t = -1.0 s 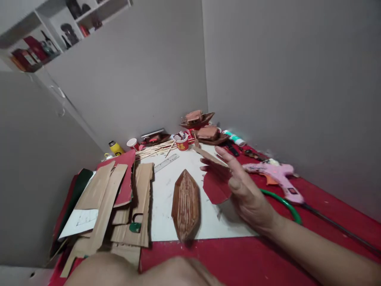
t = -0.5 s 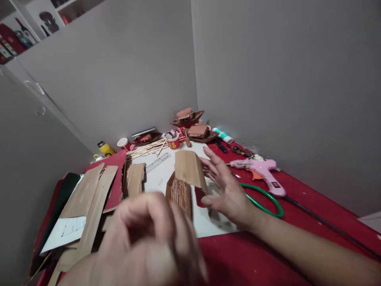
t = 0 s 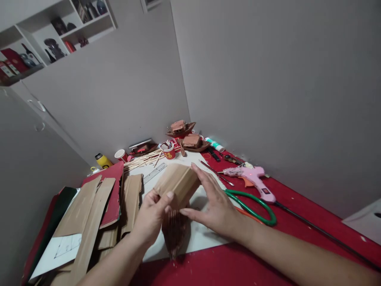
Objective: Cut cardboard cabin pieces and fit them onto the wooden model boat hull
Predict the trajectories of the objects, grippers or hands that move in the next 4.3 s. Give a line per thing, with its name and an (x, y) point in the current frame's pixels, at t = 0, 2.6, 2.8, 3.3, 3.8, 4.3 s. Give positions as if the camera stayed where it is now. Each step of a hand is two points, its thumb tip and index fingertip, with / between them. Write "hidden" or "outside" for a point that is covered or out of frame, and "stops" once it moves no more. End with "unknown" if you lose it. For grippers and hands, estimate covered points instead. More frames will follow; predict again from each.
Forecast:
red and brown creased cardboard piece: (177, 185) (146, 162) (146, 162) (148, 160) (151, 158) (170, 181)
left hand: (175, 192)/(175, 190) (134, 157)/(134, 157) unknown

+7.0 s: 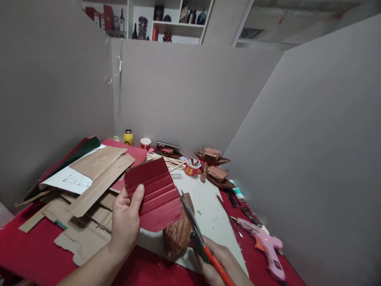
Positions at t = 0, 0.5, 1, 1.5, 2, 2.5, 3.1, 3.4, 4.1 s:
red and brown creased cardboard piece: (154, 195) (156, 198) (155, 199) (161, 205) (155, 212) (161, 219) (168, 230) (167, 231) (166, 243)
scissors with green and orange handles: (199, 238) (200, 242) (200, 243) (203, 242) (199, 247) (202, 249) (207, 254) (206, 251) (203, 247)
left hand: (142, 186)/(143, 177) (145, 190)/(146, 180) (144, 192)/(145, 180) (151, 194)/(155, 185) (149, 190)/(152, 185) (155, 194)/(156, 193) (162, 201)/(165, 196) (161, 200)/(165, 191) (163, 200)/(169, 200)
right hand: (200, 262)/(191, 259) (197, 263)/(188, 266) (195, 259)/(195, 274) (196, 254)/(188, 259) (193, 264)/(192, 274) (194, 261)/(188, 267) (194, 259)/(194, 269) (192, 260)/(195, 270) (195, 265)/(198, 271)

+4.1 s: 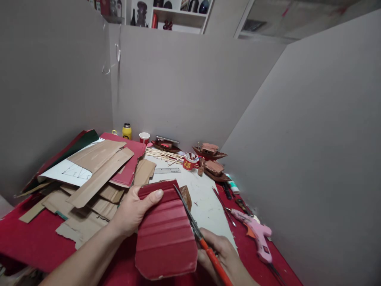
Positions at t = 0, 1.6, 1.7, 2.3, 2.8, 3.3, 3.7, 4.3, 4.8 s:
red and brown creased cardboard piece: (166, 230) (99, 266) (116, 258) (199, 256) (210, 225) (205, 212) (205, 200) (158, 185) (164, 190)
scissors with green and orange handles: (198, 235) (188, 272) (212, 253) (241, 232) (255, 215) (253, 223) (258, 225) (220, 227) (210, 229)
thin cardboard offcut strip: hidden (159, 225) (159, 225) (159, 225) (152, 239) hidden hidden hidden hidden
left hand: (164, 191)/(168, 191) (125, 241)/(119, 239) (141, 215)/(137, 213) (166, 192)/(166, 198) (158, 217)/(160, 213) (194, 283)/(195, 259) (217, 217)/(201, 216) (174, 191)/(173, 221) (173, 197)/(168, 229)
right hand: (193, 250)/(194, 255) outside outside/(203, 283) (215, 234)/(209, 226) (227, 215)/(221, 206) (223, 221)/(219, 228) (230, 219)/(224, 223) (217, 242)/(204, 233) (215, 250)/(199, 244)

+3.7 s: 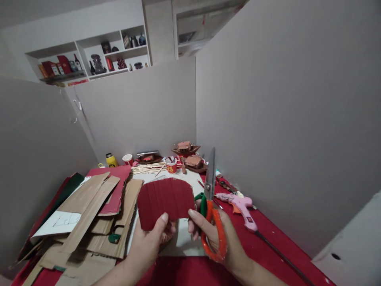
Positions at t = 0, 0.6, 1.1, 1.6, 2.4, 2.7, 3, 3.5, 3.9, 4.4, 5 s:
red and brown creased cardboard piece: (166, 202) (125, 205) (133, 207) (132, 208) (121, 207) (126, 209) (127, 209) (133, 213) (129, 212) (133, 216) (138, 223)
scissors with green and orange handles: (210, 205) (187, 219) (178, 225) (179, 226) (175, 227) (176, 230) (175, 230) (175, 232) (175, 232) (178, 231) (178, 233)
left hand: (171, 212)/(168, 217) (137, 204)/(144, 231) (140, 210)/(141, 240) (139, 209)/(139, 242) (131, 210)/(131, 224) (135, 211)/(132, 229) (133, 208)/(132, 212) (138, 211)/(137, 210) (130, 206)/(131, 199) (130, 206)/(130, 194) (129, 205)/(130, 194)
right hand: (186, 210)/(190, 215) (181, 234)/(180, 231) (176, 241)/(178, 242) (174, 238)/(187, 249) (174, 248)/(177, 248) (174, 246)/(177, 250) (172, 245)/(180, 252) (171, 246)/(176, 251) (171, 253)/(180, 256) (174, 252)/(183, 251) (172, 251)/(177, 250)

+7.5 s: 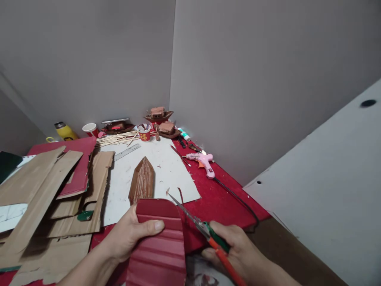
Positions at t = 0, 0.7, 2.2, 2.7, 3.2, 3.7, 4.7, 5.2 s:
red and brown creased cardboard piece: (158, 242) (114, 204) (148, 188) (146, 190) (162, 163) (170, 163) (143, 181) (147, 168)
scissors with green and orange handles: (207, 232) (204, 205) (209, 185) stops
wooden model boat hull: (142, 183) (142, 183) (142, 183) (142, 183) (142, 183) (143, 190) (153, 207) (153, 207)
left hand: (165, 223)/(170, 212) (113, 184)/(111, 174) (114, 182)/(121, 176) (130, 190)/(137, 183) (118, 165)/(126, 161) (138, 185)/(135, 168) (129, 181)/(135, 176) (126, 179)/(134, 173)
right hand: (201, 251)/(221, 251) (204, 211)/(216, 218) (172, 179)/(155, 168) (166, 186)/(151, 171) (155, 174)/(157, 181) (164, 173)/(166, 175) (165, 180)/(148, 161) (162, 164)/(159, 160)

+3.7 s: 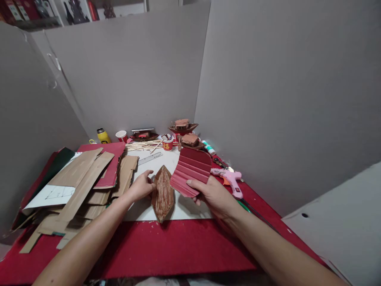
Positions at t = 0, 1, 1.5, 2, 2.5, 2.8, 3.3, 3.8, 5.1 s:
red and brown creased cardboard piece: (191, 172) (164, 185) (168, 173) (173, 183) (168, 174) (172, 187) (168, 183) (168, 189) (165, 195)
wooden model boat hull: (163, 195) (170, 212) stops
left hand: (158, 188)/(157, 173) (152, 181)/(157, 179) (150, 179)/(157, 175) (148, 190)/(160, 185) (155, 177)/(155, 168) (159, 181)/(162, 174) (161, 176)/(160, 171) (158, 185)/(158, 180) (152, 193)/(158, 190)
right hand: (185, 180)/(186, 183) (184, 188)/(170, 167) (183, 172)/(180, 168) (187, 184)/(178, 176) (190, 183)/(185, 159) (190, 187)/(180, 176) (185, 193)/(179, 197) (183, 198)/(182, 201) unknown

